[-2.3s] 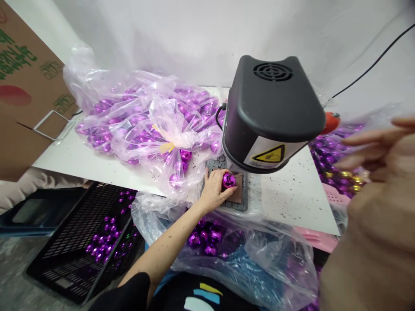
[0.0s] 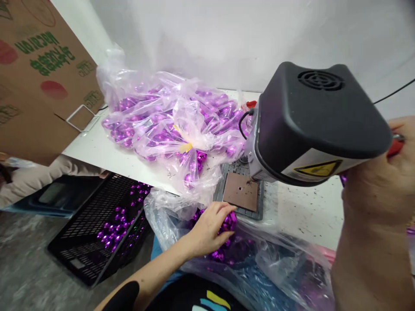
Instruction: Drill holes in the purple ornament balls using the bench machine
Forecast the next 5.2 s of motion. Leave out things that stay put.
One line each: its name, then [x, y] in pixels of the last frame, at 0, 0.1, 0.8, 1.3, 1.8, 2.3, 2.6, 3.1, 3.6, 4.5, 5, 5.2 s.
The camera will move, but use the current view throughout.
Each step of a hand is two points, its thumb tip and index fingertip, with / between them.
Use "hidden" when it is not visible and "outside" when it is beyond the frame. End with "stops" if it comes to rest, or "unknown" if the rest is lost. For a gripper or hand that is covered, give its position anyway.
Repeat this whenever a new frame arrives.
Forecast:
red-knobbed drill press lever: [395, 144] [389, 144] [381, 138] [381, 138] [379, 137] [377, 138] [379, 138] [354, 208] [324, 220] [295, 211] [386, 142] [384, 140]
purple ornament ball: [228, 221] [220, 235] hidden hidden hidden hidden hidden hidden hidden hidden hidden hidden
purple ornament ball: [201, 157] [201, 157] [204, 161] [228, 187] [237, 184] [241, 186] [243, 186] [243, 187] [243, 187] [244, 188] [241, 192] [225, 222]
left hand: [234, 233]/[239, 207] [230, 244]/[234, 209] [215, 169]/[211, 156] [236, 190]/[231, 179] [245, 192]/[243, 177] [245, 193]/[245, 179] [246, 193]/[246, 180] [246, 193]/[245, 181] [246, 193]/[246, 182] [247, 194]/[247, 181] [245, 199]/[244, 185] [233, 238]/[234, 209]
right hand: [348, 125]/[345, 133] [348, 127]/[345, 135] [346, 119]/[344, 132] [346, 120]/[345, 135] [351, 120]/[344, 136] [350, 119]/[340, 132] [350, 120]/[342, 133] [325, 191]/[333, 190] [298, 206]/[300, 205] [281, 202]/[279, 200] [360, 118]/[353, 134] [354, 123]/[348, 135]

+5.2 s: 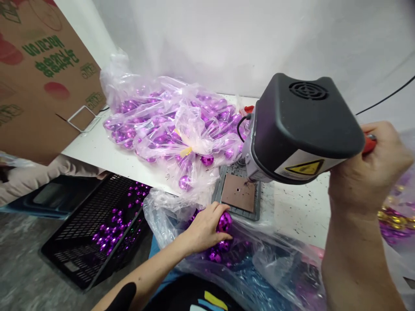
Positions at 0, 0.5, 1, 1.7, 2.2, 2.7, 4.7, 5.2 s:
red-knobbed drill press lever: [368, 144] [368, 143] [367, 142] [367, 142] [370, 142] [349, 205] hidden hidden
purple ornament ball: [207, 160] [210, 157] [225, 181] [239, 187] [242, 187] [242, 187] [220, 229] hidden
left hand: [232, 237]/[232, 209] [210, 163]/[214, 155] [227, 178]/[228, 173] [243, 195]/[242, 180] [248, 194]/[244, 180] [247, 193]/[245, 181] [228, 238]/[229, 209] [191, 177]/[189, 171]
right hand: [341, 128]/[337, 139] [339, 125]/[338, 140] [345, 123]/[338, 139] [344, 124]/[337, 139] [349, 121]/[336, 137] [322, 188]/[322, 186] [354, 135]/[335, 142] unknown

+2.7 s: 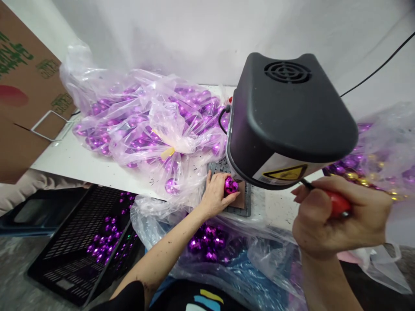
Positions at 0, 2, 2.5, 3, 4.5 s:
red-knobbed drill press lever: [336, 205] hidden hidden hidden [359, 131]
purple ornament ball: [231, 185] [209, 233] hidden hidden hidden
purple ornament ball: [172, 186] [172, 186] [170, 179] hidden [222, 185]
left hand: [236, 191]/[233, 178] [219, 241]/[217, 211] [177, 180]/[174, 174] [181, 179]/[186, 174] [229, 191]/[223, 176]
right hand: [306, 187]/[307, 183] [339, 125]/[318, 132] unknown

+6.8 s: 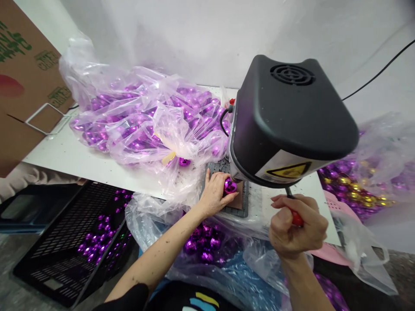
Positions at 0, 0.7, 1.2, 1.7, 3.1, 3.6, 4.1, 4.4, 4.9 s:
red-knobbed drill press lever: [295, 217] [329, 204] [356, 139] [356, 136] [361, 136] [362, 137] [318, 213] [302, 216] [291, 218]
purple ornament ball: [184, 161] [184, 161] [184, 161] [189, 160] [229, 185] stops
left hand: [235, 191]/[232, 178] [236, 192]/[233, 178] [213, 235]/[222, 211] [192, 165]/[194, 155] [233, 193]/[231, 177] stops
right hand: [276, 205]/[276, 203] [298, 190]/[293, 183] [334, 115]/[315, 132] [330, 115]/[317, 133] [360, 112]/[322, 135] [359, 114]/[322, 135] [292, 199]/[295, 196] [282, 205]/[284, 199] [271, 204]/[269, 201]

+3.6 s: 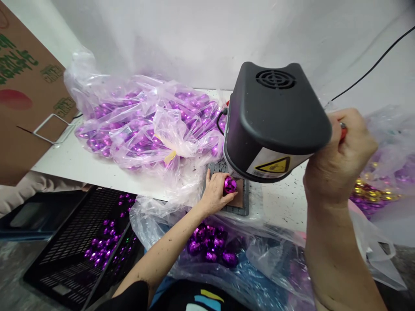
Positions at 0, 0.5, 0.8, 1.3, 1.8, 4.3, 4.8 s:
red-knobbed drill press lever: [342, 132] [310, 205] [296, 209] [288, 213] [338, 166] hidden [340, 132]
right hand: [334, 112]/[309, 133] [286, 194]/[289, 191] [278, 200]/[279, 195] [269, 200]/[267, 198] [321, 154]/[305, 153] unknown

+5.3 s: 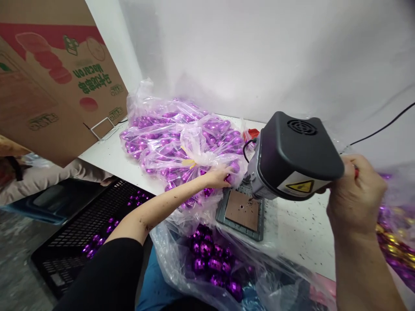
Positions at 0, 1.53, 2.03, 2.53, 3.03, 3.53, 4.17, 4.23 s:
purple ornament ball: hidden [209, 189] [209, 189] [209, 189] [208, 183] [217, 187] [231, 206] [234, 203]
left hand: [227, 185]/[235, 175] [158, 197]/[158, 185] [151, 198]/[152, 193] [134, 197]/[120, 188] [211, 187]/[214, 185] [226, 196]/[218, 179] [238, 208]/[235, 199] [241, 207]/[237, 195]

